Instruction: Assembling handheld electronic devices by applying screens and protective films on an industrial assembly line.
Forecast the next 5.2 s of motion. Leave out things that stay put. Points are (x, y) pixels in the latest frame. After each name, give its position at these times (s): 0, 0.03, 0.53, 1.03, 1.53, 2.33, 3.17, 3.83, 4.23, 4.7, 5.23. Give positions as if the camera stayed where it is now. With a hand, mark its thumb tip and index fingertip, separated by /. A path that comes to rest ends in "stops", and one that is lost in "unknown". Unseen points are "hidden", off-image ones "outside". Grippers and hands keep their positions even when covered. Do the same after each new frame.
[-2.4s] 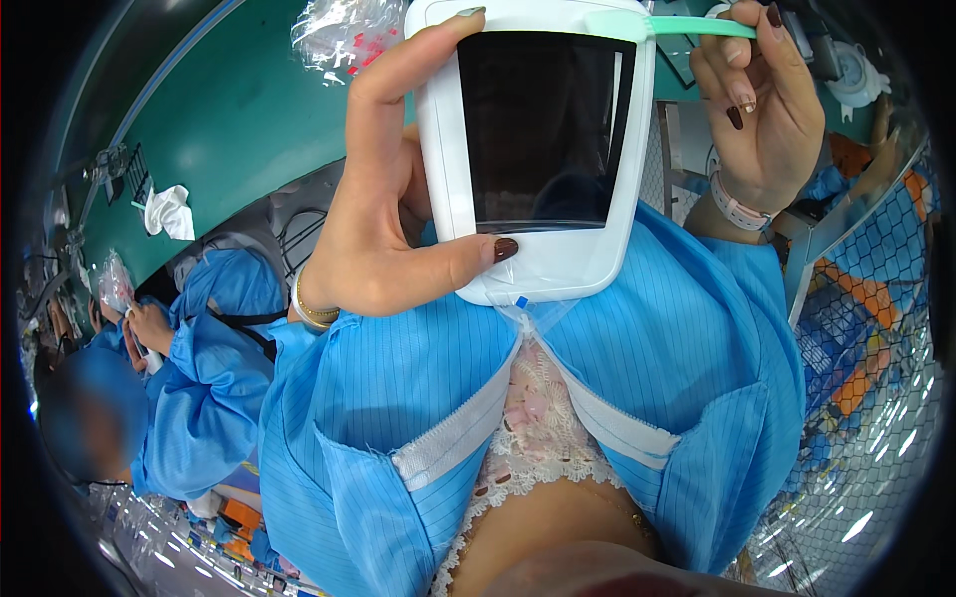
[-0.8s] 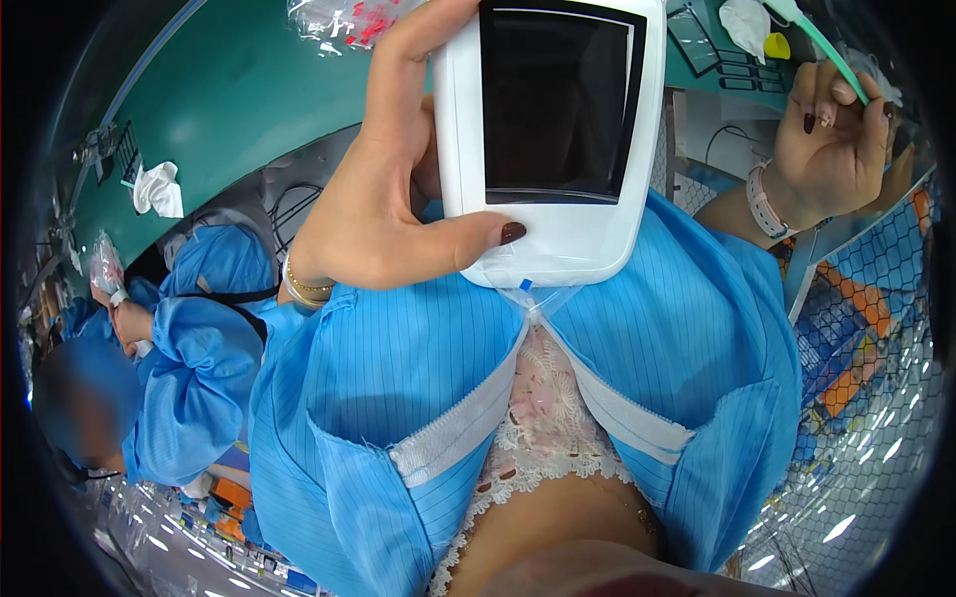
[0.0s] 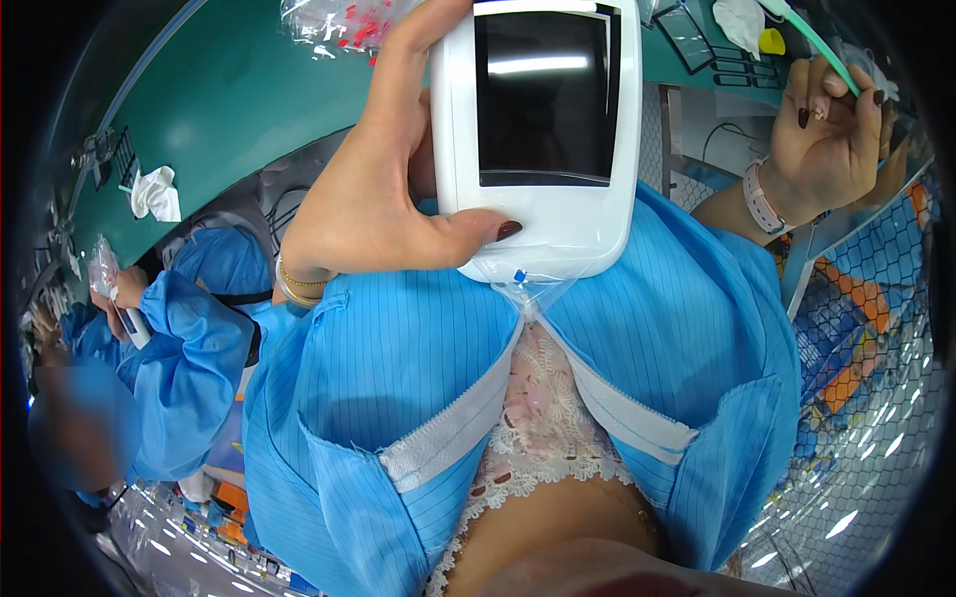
white handheld device with black screen: (539, 122) (539, 124) (539, 111) (530, 101) (511, 93) (561, 140) (548, 132) (542, 119) stops
green cleaning swab with white tip: (816, 40) (817, 42) (769, 32) (784, 14) hidden hidden (704, 88) (669, 95) (668, 105) (708, 87) (653, 95)
left hand: (523, 234)/outside (518, 231)/outside (519, 223)/outside (477, 206)/outside (468, 198)/outside (532, 246)/outside (544, 232)/outside (505, 225)/outside unknown
right hand: (875, 115)/(857, 72) (874, 114)/(857, 72) (843, 81)/(815, 50) (802, 20)/(789, 9) unknown

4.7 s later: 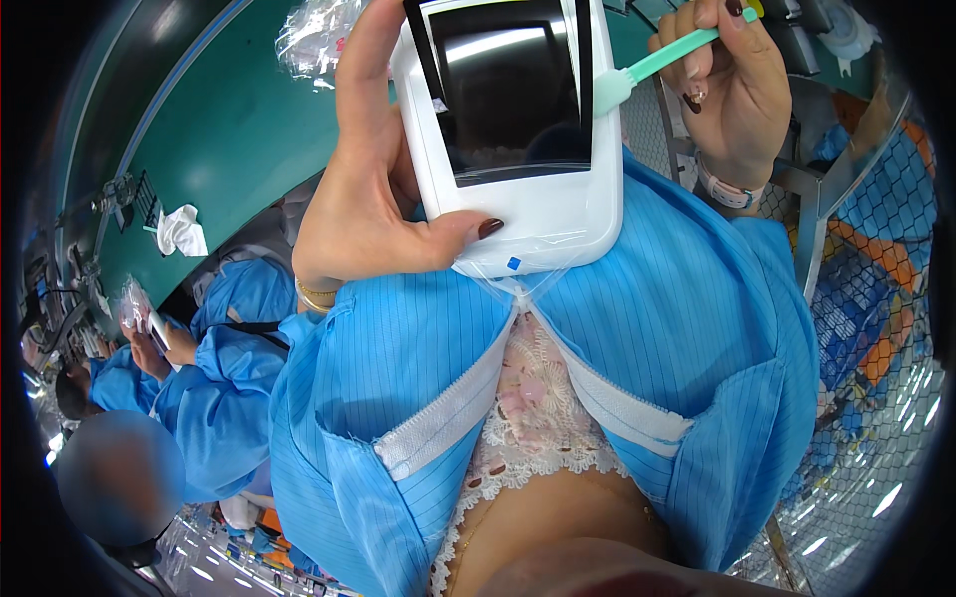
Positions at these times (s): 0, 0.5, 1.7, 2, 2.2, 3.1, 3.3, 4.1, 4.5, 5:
green cleaning swab with white tip: (672, 54) (620, 73) (712, 40) (650, 55) (623, 72) (635, 76) (625, 81) (644, 83) (726, 61) (707, 64)
left hand: (500, 219)/outside (535, 214)/outside (513, 225)/outside (479, 219)/outside (505, 227)/outside (517, 229)/outside (519, 226)/outside (532, 233)/outside (517, 228)/outside (521, 214)/(395, 9)
right hand: (736, 13)/(703, 28) (697, 15)/(659, 38) (774, 13)/(754, 20) (734, 16)/(697, 24) (703, 21)/(663, 36) (708, 23)/(674, 42) (699, 22)/(665, 42) (726, 27)/(695, 45) (770, 21)/(755, 33) (770, 27)/(750, 36)

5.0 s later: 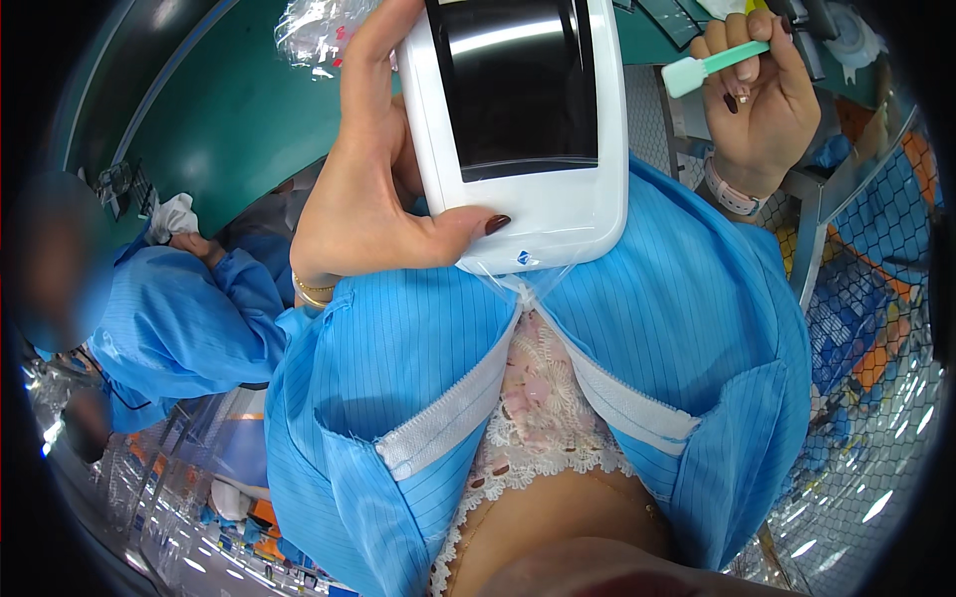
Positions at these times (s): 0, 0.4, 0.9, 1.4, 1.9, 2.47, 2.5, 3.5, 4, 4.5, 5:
white handheld device with black screen: (517, 109) (518, 116) (514, 122) (522, 126) (528, 133) (520, 123) (518, 122) (515, 80) (527, 57) (552, 60) (533, 76)
green cleaning swab with white tip: (720, 61) (659, 73) (666, 77) (664, 88) (721, 82) (685, 100) (685, 99) outside outside outside outside
left hand: (523, 204)/outside (560, 219)/outside (515, 218)/outside (553, 234)/outside (558, 235)/outside (549, 228)/outside (542, 226)/outside (475, 179)/outside (481, 143)/outside (497, 134)/outside (488, 162)/outside
right hand: (786, 28)/(765, 35) (751, 41)/(711, 47) (758, 40)/(719, 51) (757, 55)/(721, 65) (800, 62)/(784, 74) (785, 81)/(735, 81) (784, 78)/(734, 80) outside outside outside outside

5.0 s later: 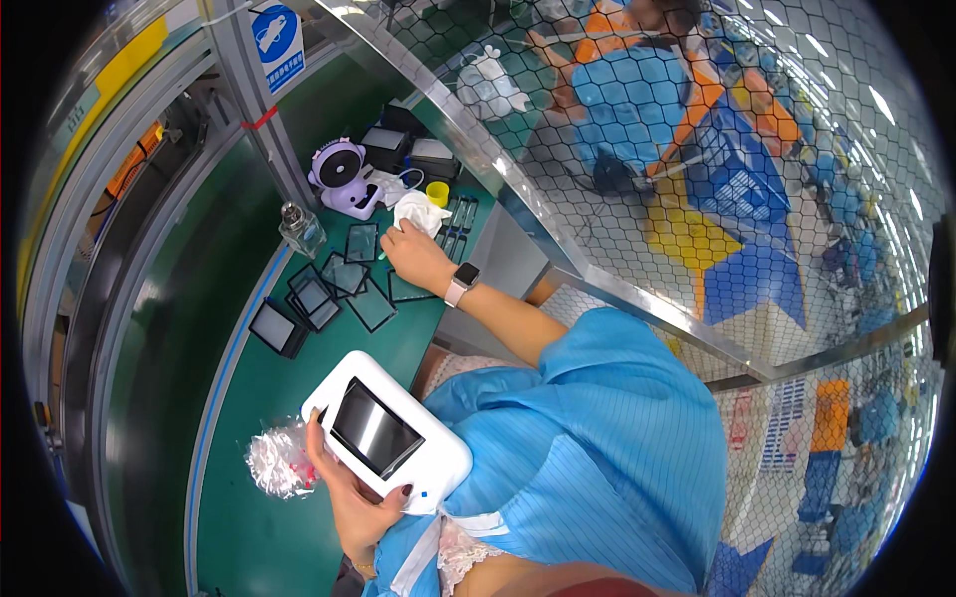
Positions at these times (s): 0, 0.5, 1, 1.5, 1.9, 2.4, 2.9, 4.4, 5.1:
white handheld device with black screen: (385, 434) (379, 467) (372, 463) (374, 457) (381, 467) (373, 462) (369, 461) (376, 454) (368, 457)
green cleaning swab with white tip: (384, 252) (382, 230) (383, 221) (400, 189) (405, 262) (397, 334) (395, 373) (406, 366) (399, 369)
left hand: (407, 487)/(309, 411) (405, 519)/(300, 451) (404, 509)/(298, 451) (409, 504)/(295, 450) (419, 505)/(297, 460) (411, 496)/(288, 452) (412, 498)/(282, 448) (426, 480)/(280, 440) (418, 481)/(278, 444)
right hand: (394, 253)/(393, 247) (393, 236)/(393, 229) (386, 223)/(393, 225) (388, 209)/(395, 214) (412, 253)/(389, 252) (420, 294)/(399, 317) (400, 325)/(392, 353) (411, 322)/(401, 349) (415, 319)/(416, 339)

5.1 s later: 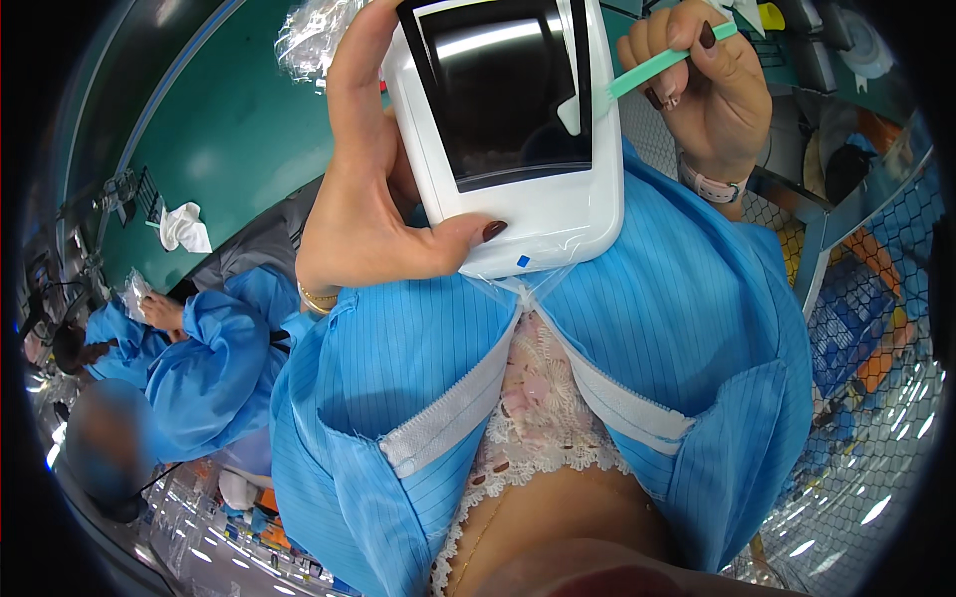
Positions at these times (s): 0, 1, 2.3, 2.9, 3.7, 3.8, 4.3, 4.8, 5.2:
white handheld device with black screen: (503, 118) (511, 138) (372, 88) (355, 97) (361, 107) (360, 105) (469, 148) (481, 140) (481, 133)
green cleaning swab with white tip: (647, 72) (683, 44) outside outside outside outside (705, 9) (655, 51) (629, 53)
left hand: (531, 216)/outside (517, 261)/outside (373, 158)/(321, 43) (370, 167)/(310, 40) (382, 176)/(314, 41) (381, 187)/(300, 49) (449, 269)/(344, 34) (469, 239)/(324, 30) (516, 234)/(338, 11)
right hand: (745, 73)/(712, 81) (768, 41)/(739, 51) outside outside outside outside (789, 42)/(751, 6) (733, 29)/(691, 31) (719, 19)/(676, 32)

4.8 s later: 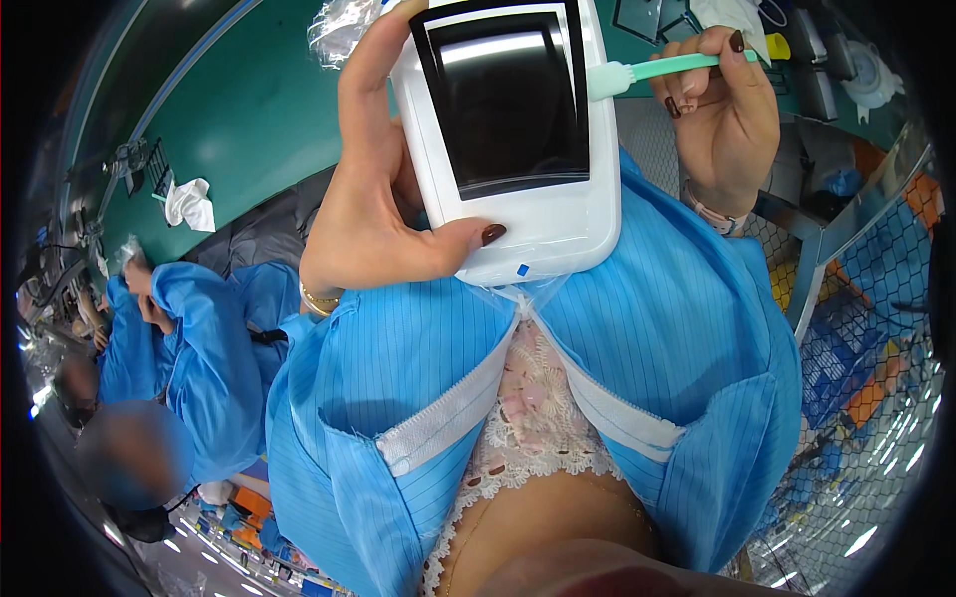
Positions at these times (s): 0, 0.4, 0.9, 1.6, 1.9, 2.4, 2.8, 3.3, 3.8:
white handheld device with black screen: (508, 127) (510, 118) (506, 119) (501, 111) (504, 113) (509, 115) (507, 118) (508, 111) (489, 111)
green cleaning swab with white tip: (672, 66) (649, 64) (643, 67) (648, 57) (644, 78) (648, 76) (685, 72) (716, 69) (716, 80)
left hand: (486, 223)/(370, 7) (533, 221)/outside (505, 209)/outside (530, 214)/outside unknown
right hand: (744, 50)/(707, 48) (732, 38)/(693, 46) (721, 39)/(682, 50) (729, 38)/(687, 41) (726, 49)/(683, 59) (724, 42)/(686, 54) (738, 44)/(712, 53) (769, 48)/(755, 56) (759, 33)/(746, 55)

